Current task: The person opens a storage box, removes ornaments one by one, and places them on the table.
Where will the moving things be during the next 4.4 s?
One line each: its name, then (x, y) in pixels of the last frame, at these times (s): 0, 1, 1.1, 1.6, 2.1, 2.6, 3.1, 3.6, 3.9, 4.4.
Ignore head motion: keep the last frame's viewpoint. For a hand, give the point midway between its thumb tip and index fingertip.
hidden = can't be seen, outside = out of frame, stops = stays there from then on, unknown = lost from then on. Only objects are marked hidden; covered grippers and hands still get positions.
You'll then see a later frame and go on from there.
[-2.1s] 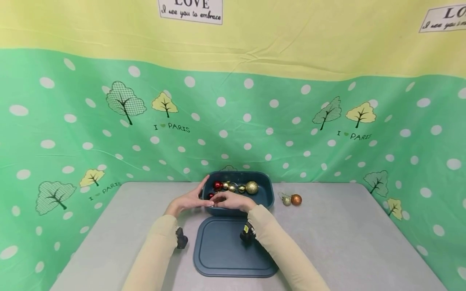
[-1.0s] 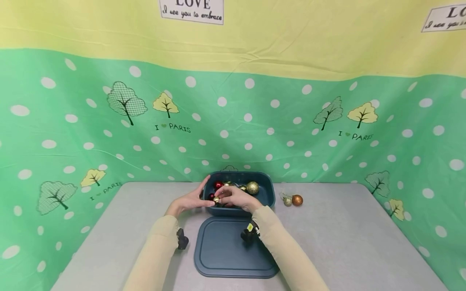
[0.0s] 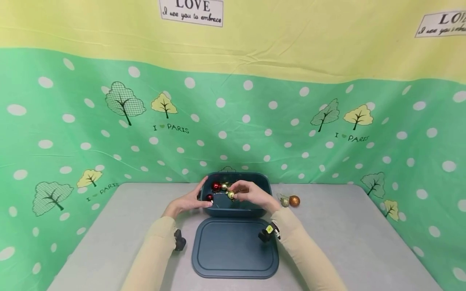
small shiny gold ball ornament: (231, 195) (258, 191) (262, 191) (278, 193) (292, 193) (301, 195) (303, 199) stops
right hand: (229, 194) (256, 189) (261, 188) (277, 192) (292, 193) (301, 194) (302, 198) (301, 199) (304, 196) (304, 187)

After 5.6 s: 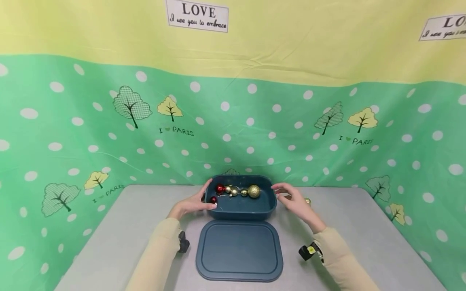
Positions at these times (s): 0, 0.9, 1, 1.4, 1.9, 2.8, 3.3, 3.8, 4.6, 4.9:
small shiny red ball ornament: (214, 200) (214, 200) (214, 200) (214, 200) (214, 200) (214, 200) (213, 202) (213, 202) (219, 192) (224, 187)
right hand: (272, 192) (235, 191) (232, 191) (225, 191) (215, 195) (210, 203) (210, 205) (211, 205) (216, 193) (221, 188)

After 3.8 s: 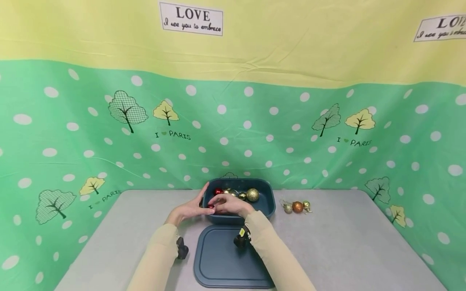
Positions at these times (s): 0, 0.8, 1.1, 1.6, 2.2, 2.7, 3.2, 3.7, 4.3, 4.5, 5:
small shiny red ball ornament: (211, 206) (216, 196) (222, 191) (231, 189) (249, 191) (265, 194) (283, 200) (300, 201) (316, 197) (314, 195) (311, 195)
right hand: (208, 209) (214, 197) (218, 192) (229, 189) (246, 191) (262, 194) (282, 201) (299, 203) (315, 199) stops

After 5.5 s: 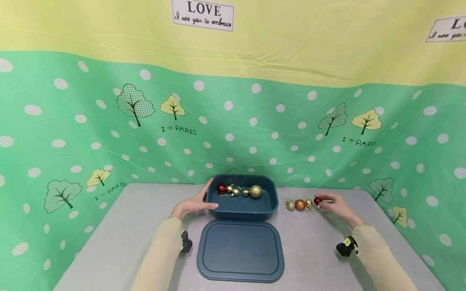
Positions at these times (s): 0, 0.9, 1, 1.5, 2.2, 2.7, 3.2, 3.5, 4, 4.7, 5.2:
right hand: (317, 203) (316, 206) (316, 206) (321, 204) (310, 193) (288, 197) (275, 198) (270, 196) (259, 189) (253, 186) (247, 187)

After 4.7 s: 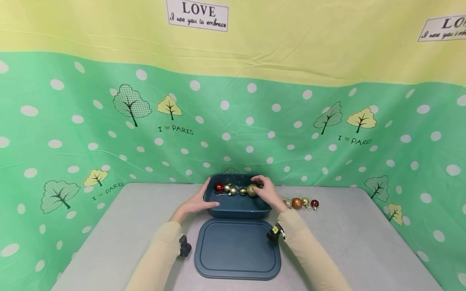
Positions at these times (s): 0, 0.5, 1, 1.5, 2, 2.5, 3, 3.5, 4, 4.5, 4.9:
large gold glitter ball ornament: (252, 190) (249, 189) (246, 188) (246, 187) (251, 191) (259, 199) (267, 203) (281, 206) (290, 216) stops
right hand: (250, 185) (245, 187) (243, 187) (244, 186) (249, 189) (257, 198) (267, 203) (281, 207) (290, 216) (294, 217) (294, 216)

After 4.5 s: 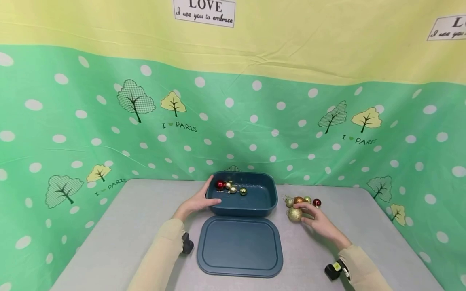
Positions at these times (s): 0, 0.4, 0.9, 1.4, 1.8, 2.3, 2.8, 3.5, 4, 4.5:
right hand: (296, 215) (297, 214) (300, 205) (283, 197) (269, 196) (260, 192) (249, 188) (242, 187) (240, 189) (238, 191)

